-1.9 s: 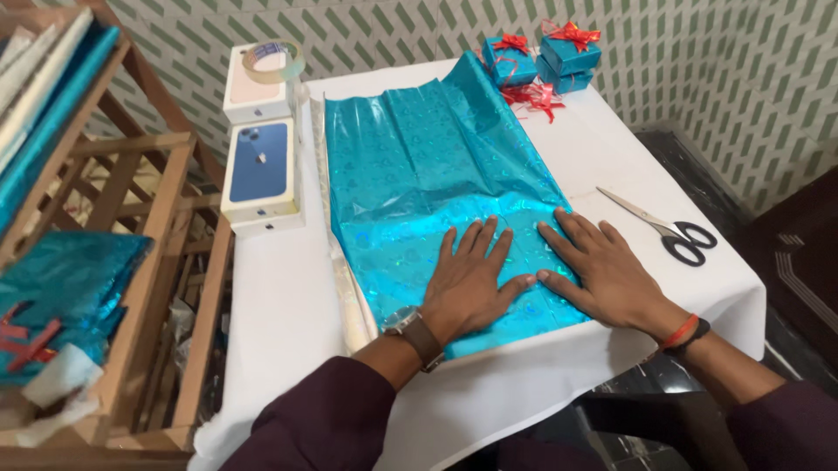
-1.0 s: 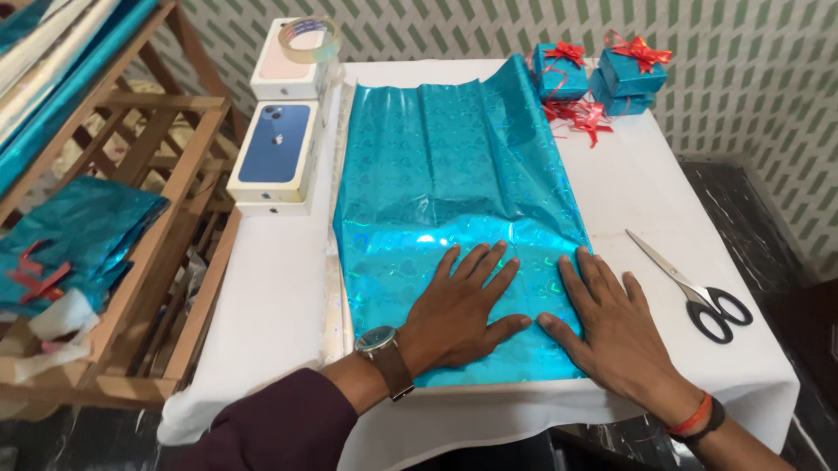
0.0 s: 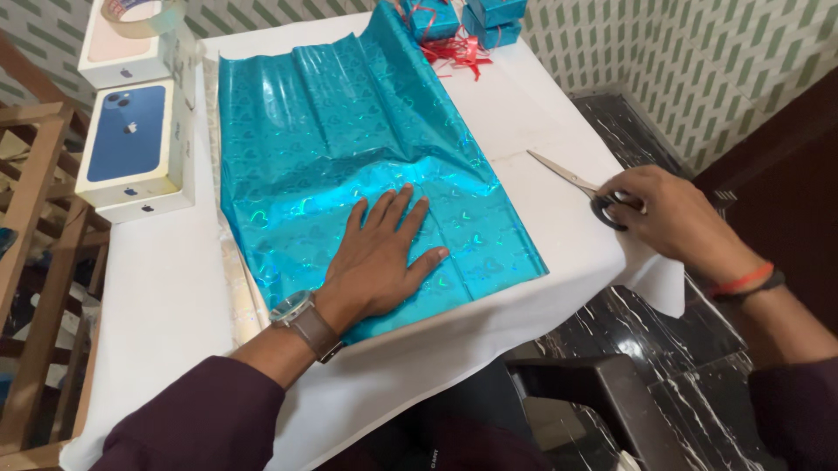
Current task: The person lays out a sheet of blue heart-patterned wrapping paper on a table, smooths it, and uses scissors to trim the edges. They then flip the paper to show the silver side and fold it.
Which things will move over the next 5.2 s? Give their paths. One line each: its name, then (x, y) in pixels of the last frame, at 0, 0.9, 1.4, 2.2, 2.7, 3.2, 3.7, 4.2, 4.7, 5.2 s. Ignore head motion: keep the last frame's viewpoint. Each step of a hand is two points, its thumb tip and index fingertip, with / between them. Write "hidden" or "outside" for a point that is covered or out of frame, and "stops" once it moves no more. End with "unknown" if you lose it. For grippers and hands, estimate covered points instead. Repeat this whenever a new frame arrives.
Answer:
black-handled scissors: (592, 191) (612, 277) (618, 356) (618, 370) (596, 363) (593, 354) (590, 338) (590, 323) stops
right hand: (610, 213)/(605, 185) (595, 317)/(593, 267) (601, 396)/(618, 318) (598, 411)/(588, 356) (667, 374)/(562, 364) (665, 377)/(561, 364) (658, 355)/(552, 338) (652, 341)/(563, 339) (646, 339)/(561, 340) (645, 334)/(562, 342)

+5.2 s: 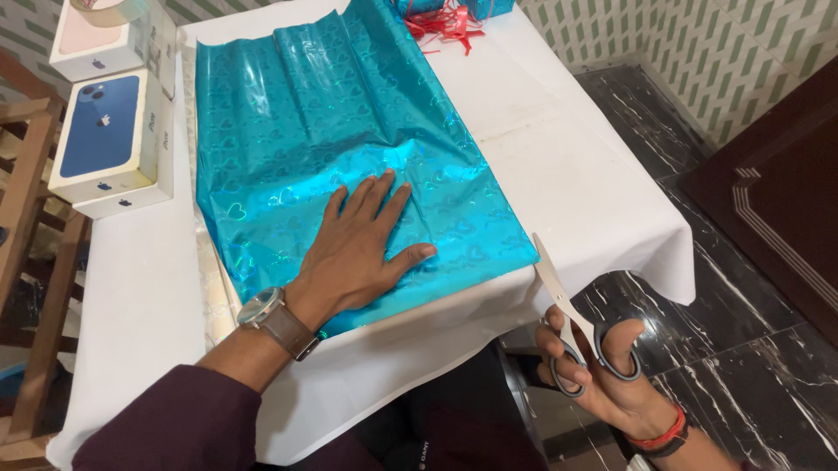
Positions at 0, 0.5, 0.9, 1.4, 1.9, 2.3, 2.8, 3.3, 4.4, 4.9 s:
black-handled scissors: (572, 317) (572, 318) (574, 316) (569, 309) (577, 312) (564, 312) (560, 297) (564, 293) (566, 295) (556, 280)
left hand: (431, 253)/(403, 187) (438, 269)/(399, 187) unknown
right hand: (641, 322)/(555, 332) (634, 323)/(556, 334) (642, 320)/(554, 335) (645, 314)/(549, 334) (647, 323)/(558, 338) (631, 320)/(548, 340) (630, 304)/(545, 326) (632, 299)/(554, 325) (632, 294)/(565, 324) (632, 278)/(543, 306)

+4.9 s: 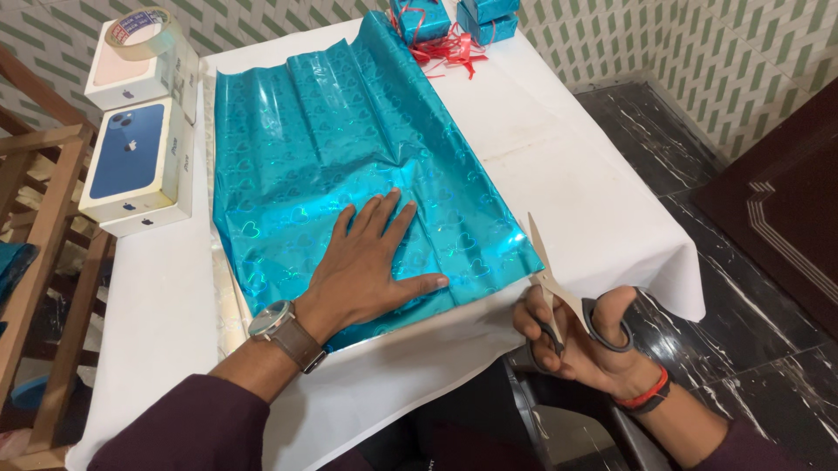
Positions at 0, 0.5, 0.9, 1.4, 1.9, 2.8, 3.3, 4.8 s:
black-handled scissors: (558, 293) (560, 286) (557, 287) (560, 290) (590, 288) (490, 322) (490, 318) (586, 248)
right hand: (633, 290)/(546, 318) (628, 283)/(555, 312) (622, 291)/(556, 314) (619, 292)/(559, 316) (641, 284)/(580, 308) (514, 347)/(491, 294) (502, 349)/(491, 299) (566, 265)/(560, 240)

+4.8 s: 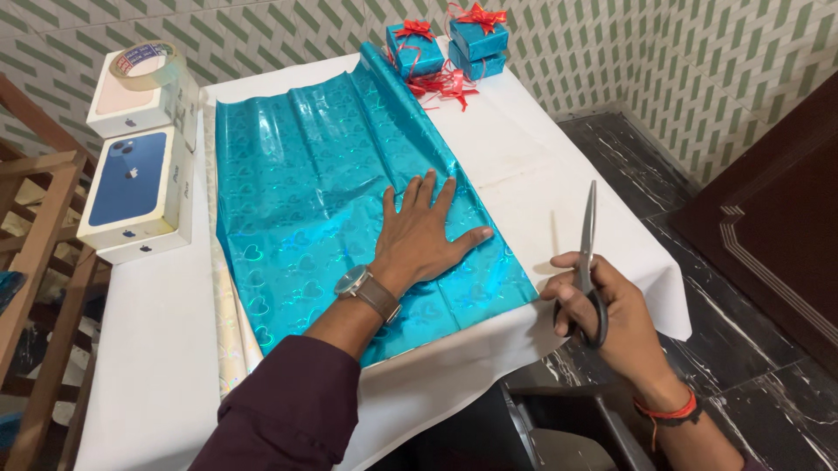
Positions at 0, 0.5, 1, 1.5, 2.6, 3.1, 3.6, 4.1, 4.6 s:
blue heart-patterned wrapping paper sheet: (356, 199) (359, 204) (347, 202) (355, 200) (346, 209) (345, 215) (344, 218) stops
black-handled scissors: (587, 268) (586, 271) (560, 203) stops
left hand: (490, 235)/(448, 179) (484, 226)/(450, 179) (244, 254)/(200, 224) (237, 260)/(212, 238) (218, 273)/(206, 252) (210, 271)/(202, 254) (208, 273)/(203, 256) (203, 280)/(195, 251) (222, 285)/(247, 247)
right hand: (562, 287)/(555, 263) (561, 280)/(569, 242) (556, 228)/(546, 178) (512, 194)/(516, 194) (475, 225)/(478, 201) (475, 225)/(480, 201) (477, 227)/(477, 199) (472, 239)/(478, 214) (472, 239)/(474, 222)

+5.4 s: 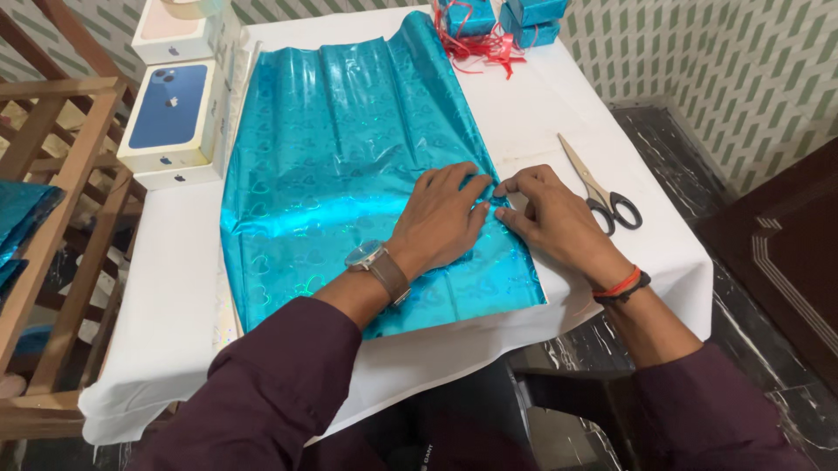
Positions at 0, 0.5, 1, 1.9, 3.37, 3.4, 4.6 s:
black-handled scissors: (596, 190) (589, 185) (598, 197) (610, 350) (592, 346) (590, 342) (551, 297)
left hand: (483, 211)/(486, 184) (493, 215)/(487, 173) (510, 228)/(483, 171) (513, 232)/(486, 174) (514, 231)/(486, 173) (514, 231)/(486, 173) (515, 238)/(484, 174)
right hand: (500, 219)/(502, 195) (581, 198)/(580, 179) (600, 222)/(608, 183) (624, 396)/(576, 320) (607, 406)/(595, 359) (600, 400)/(589, 355) (547, 340)/(549, 294)

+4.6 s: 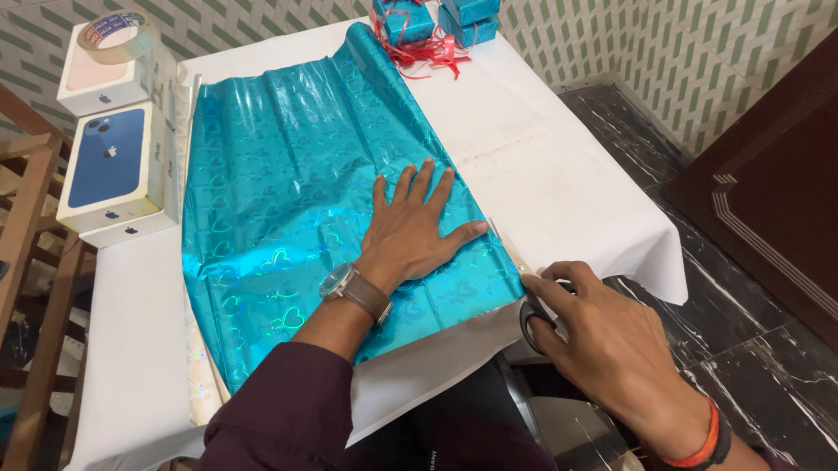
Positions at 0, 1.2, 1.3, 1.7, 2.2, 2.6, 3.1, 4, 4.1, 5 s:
black-handled scissors: (528, 281) (518, 278) (518, 278) (520, 278) (525, 282) (524, 279) (523, 280) (579, 304) (574, 300) (554, 254)
right hand: (530, 324)/(525, 279) (516, 320)/(510, 274) (518, 321)/(510, 272) (523, 316)/(513, 269) (524, 317)/(527, 270) (522, 315)/(528, 270) (524, 316)/(521, 272) (609, 365)/(593, 290) (605, 362)/(591, 294) (567, 299)/(554, 239)

